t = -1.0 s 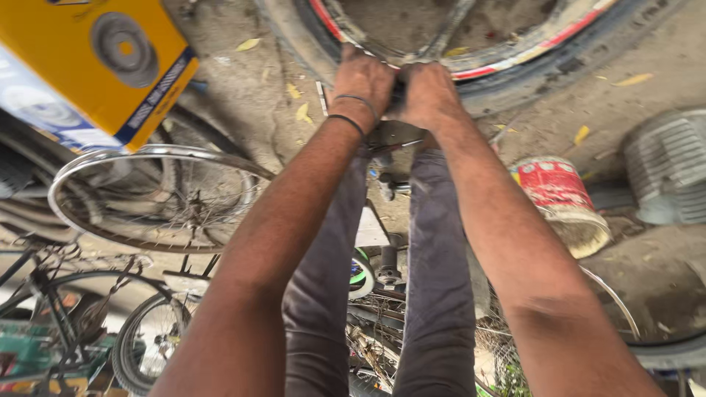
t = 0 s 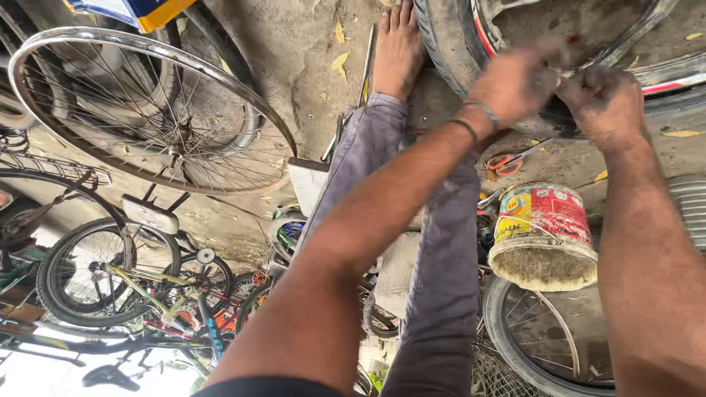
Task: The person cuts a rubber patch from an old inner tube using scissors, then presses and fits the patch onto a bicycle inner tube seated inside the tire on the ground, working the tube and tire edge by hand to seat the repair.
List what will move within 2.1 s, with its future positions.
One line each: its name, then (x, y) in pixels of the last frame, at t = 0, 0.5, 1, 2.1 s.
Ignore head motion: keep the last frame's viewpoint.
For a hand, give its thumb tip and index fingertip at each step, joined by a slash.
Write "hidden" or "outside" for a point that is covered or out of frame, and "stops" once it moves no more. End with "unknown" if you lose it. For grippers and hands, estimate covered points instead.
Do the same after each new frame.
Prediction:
black tire on red-and-white striped rim: (590, 44) (589, 76) (572, 74) (552, 51)
right hand: (560, 91)/(578, 100) (541, 57)/(547, 76) (491, 54)/(502, 55) (524, 57)/(527, 54)

